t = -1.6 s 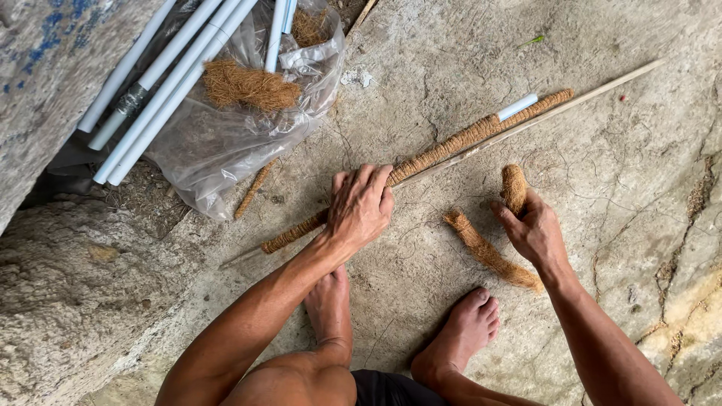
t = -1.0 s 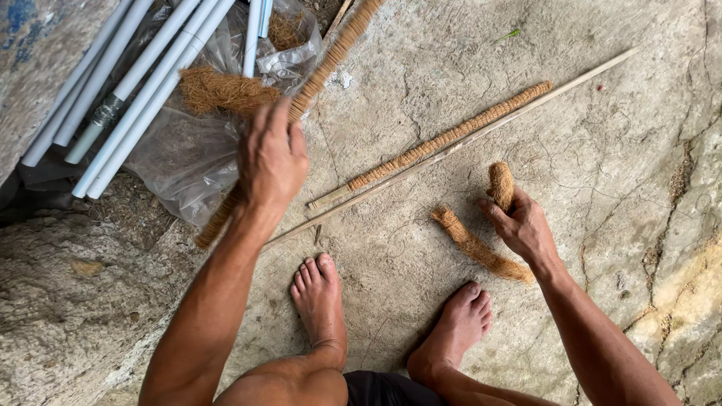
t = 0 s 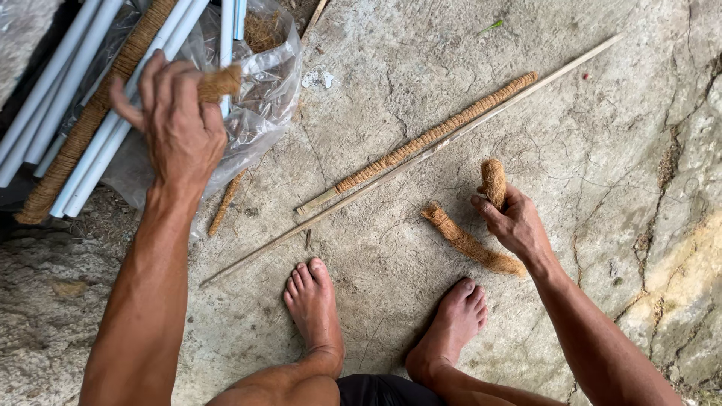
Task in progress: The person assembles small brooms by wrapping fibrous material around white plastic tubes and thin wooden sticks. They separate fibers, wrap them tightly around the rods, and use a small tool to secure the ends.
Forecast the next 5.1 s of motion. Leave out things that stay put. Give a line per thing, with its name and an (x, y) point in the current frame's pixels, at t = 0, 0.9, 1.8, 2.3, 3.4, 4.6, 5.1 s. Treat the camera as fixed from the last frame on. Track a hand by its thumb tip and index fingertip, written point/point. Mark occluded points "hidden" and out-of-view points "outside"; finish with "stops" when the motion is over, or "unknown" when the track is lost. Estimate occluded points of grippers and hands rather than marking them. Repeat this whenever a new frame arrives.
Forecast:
thin fiber-wrapped stick: (420, 142) (420, 142) (432, 129) (334, 61) (506, 217) stops
long bare wooden stick: (415, 159) (415, 159) (404, 146) (308, 113) (333, 98) (327, 104) (329, 104)
half-wrapped stick with frayed fibers: (271, 113) (271, 113) (271, 113) (271, 113) (271, 113) (302, 98) (306, 102)
rolled coconut fiber bundle: (493, 184) (490, 206) (522, 207) (586, 217) (580, 241) (583, 226) (583, 226)
long coconut fiber bundle: (472, 245) (472, 245) (496, 243) (541, 245) (544, 272) (548, 265) (548, 265)
left hand: (203, 94)/(205, 82) (378, 211)/(371, 177) (352, 183)/(354, 166) (293, 140)/(285, 124) (366, 80)/(369, 71) (373, 11)/(373, 26) (370, 21)/(372, 30)
right hand: (477, 201)/(481, 202) (470, 238)/(469, 211) (482, 234)/(497, 200) (535, 236)/(550, 217) (540, 268)/(570, 229) (568, 244)/(590, 224) (573, 242)/(598, 221)

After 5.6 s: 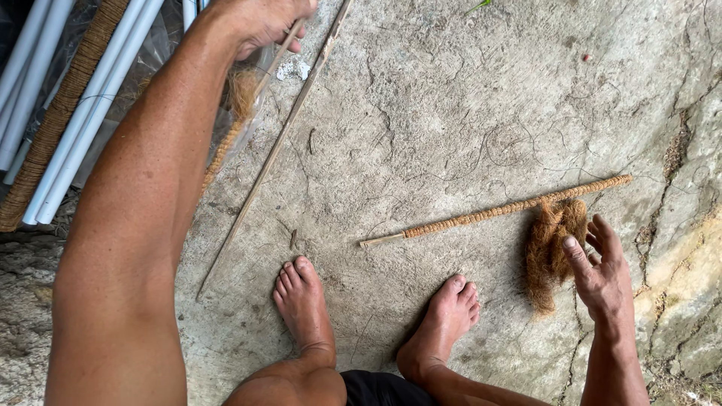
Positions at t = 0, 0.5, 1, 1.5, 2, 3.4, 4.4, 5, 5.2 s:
long bare wooden stick: (299, 101) (299, 101) (299, 101) (306, 85) (301, 86) (720, 263) (585, 390) (553, 390) (537, 386)
half-wrapped stick with frayed fibers: (256, 90) (197, 95) (117, 102) outside stops
long coconut fiber bundle: (539, 259) (539, 259) (539, 259) (539, 259) (539, 259) (566, 267) (566, 288) stops
right hand: (567, 240)/(600, 214) (568, 240)/(598, 216) (566, 233)/(599, 211) (565, 206)/(597, 192) (529, 207)/(554, 186) (616, 280)/(615, 270) (295, 373)/outside (287, 373)/outside (282, 375)/(260, 405)

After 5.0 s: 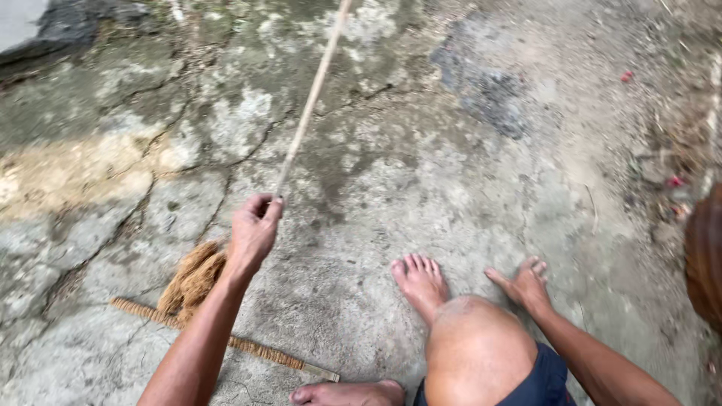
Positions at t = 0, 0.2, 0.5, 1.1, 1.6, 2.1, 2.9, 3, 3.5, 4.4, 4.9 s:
thin fiber-wrapped stick: (228, 341) (228, 341) (228, 341) (228, 341) (228, 341) (220, 344) (160, 370) (158, 365) (143, 392) outside outside
long bare wooden stick: (284, 175) (294, 193) (291, 253) (300, 287) (334, 172) (340, 185) (312, 199) stops
long coconut fiber bundle: (205, 295) (205, 295) (205, 295) (205, 295) (205, 295) (205, 295) (205, 295) (205, 295) (179, 356) (188, 328) (193, 362)
left hand: (279, 204)/(281, 205) (288, 226)/(290, 219) (293, 262)/(301, 245) (312, 292)/(309, 273) (246, 371)/(245, 380) (245, 351)/(254, 351) (221, 403)/(205, 397) (224, 401)/(201, 400) outside outside (226, 348)/(204, 345)
right hand: (487, 274)/(538, 258) (492, 277)/(530, 264) (482, 241)/(500, 228) (351, 249)/(338, 239) (371, 176)/(371, 167) (384, 194)/(381, 177) (207, 329)/(180, 307) (177, 349)/(151, 322) (186, 344)/(154, 328) (153, 304)/(148, 301) (166, 325)/(168, 328)

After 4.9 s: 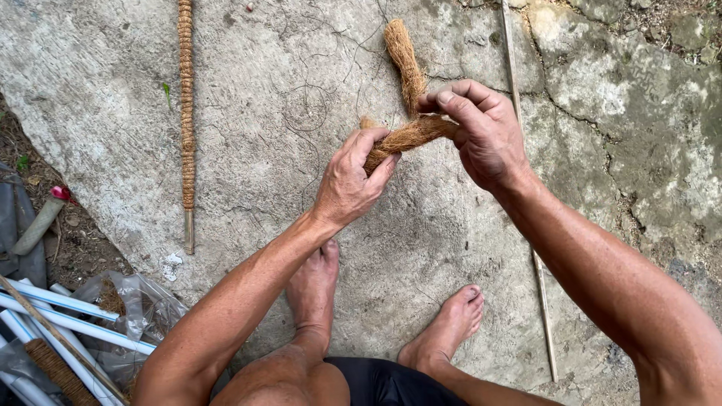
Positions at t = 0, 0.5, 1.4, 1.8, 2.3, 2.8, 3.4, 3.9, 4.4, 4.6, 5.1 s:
long coconut fiber bundle: (400, 139) (377, 157) (377, 167) (372, 162) (363, 155) (354, 162) (349, 167) (337, 173) (326, 164) (331, 163) (363, 172)
left hand: (394, 161)/(387, 133) (380, 174)/(374, 147) (377, 182)/(378, 156) (372, 180)/(367, 159) (354, 170)/(349, 152) (349, 155)/(337, 144) (344, 157)/(332, 145) (338, 156)/(327, 144) (333, 144)/(322, 133) (338, 142)/(329, 132) (381, 160)/(377, 151)
right hand: (446, 97)/(434, 98) (519, 73)/(505, 80) (408, 150)/(404, 135) (436, 111)/(433, 113) (572, 70)/(570, 80) (472, 161)/(466, 160) (484, 111)/(484, 100) (556, 148)/(552, 149) outside outside (597, 216)/(604, 204)

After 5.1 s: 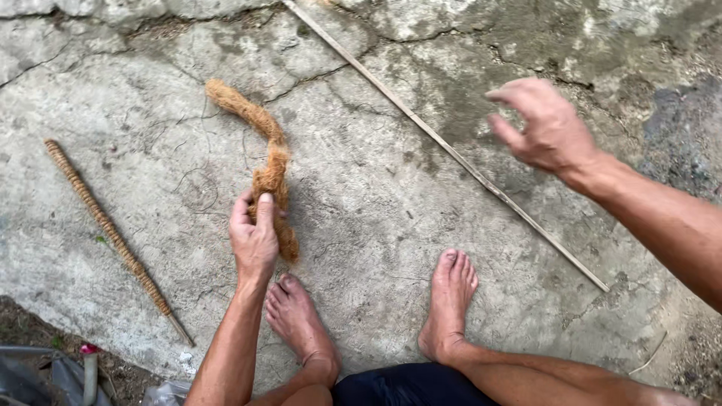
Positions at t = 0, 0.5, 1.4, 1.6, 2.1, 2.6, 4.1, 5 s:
long coconut fiber bundle: (278, 209) (278, 209) (264, 195) (263, 194) (257, 198) (259, 205) (274, 211) (285, 202)
left hand: (265, 197)/(265, 190) (280, 209)/(276, 192) (247, 195)/(257, 187) (245, 196)/(250, 189) (245, 198)/(250, 189) (241, 201)/(245, 180) (256, 199)/(252, 185) (288, 238)/(283, 229)
right hand: (497, 119)/(499, 102) (278, 186)/(272, 164) (257, 191)/(239, 137) (258, 194)/(228, 140) (267, 216)/(255, 204) (272, 198)/(274, 190) (360, 168)/(360, 167) (503, 136)/(501, 131)

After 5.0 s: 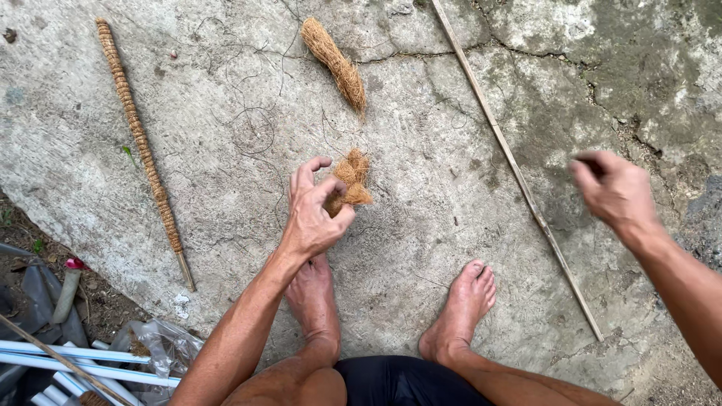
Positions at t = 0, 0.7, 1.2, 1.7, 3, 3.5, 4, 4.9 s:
long coconut fiber bundle: (352, 171) (345, 176) (345, 176) (347, 183) (337, 177) (325, 184) (322, 190) (351, 193)
short coconut fiber clump: (352, 196) (328, 205) (421, 214) (421, 214) (421, 214) (421, 214) (421, 214) hidden
left hand: (342, 208)/(338, 197) (332, 220)/(332, 211) (384, 219)/(365, 196) (356, 201)/(328, 170) (347, 188)/(323, 163) (339, 189)/(311, 164) (313, 170)/(320, 159) (339, 171)/(341, 160)
right hand: (576, 173)/(573, 167) (377, 139)/(374, 136) (436, 75)/(434, 80) (390, 182)/(388, 182) (370, 189)/(368, 185) (592, 138)/(595, 136) unknown

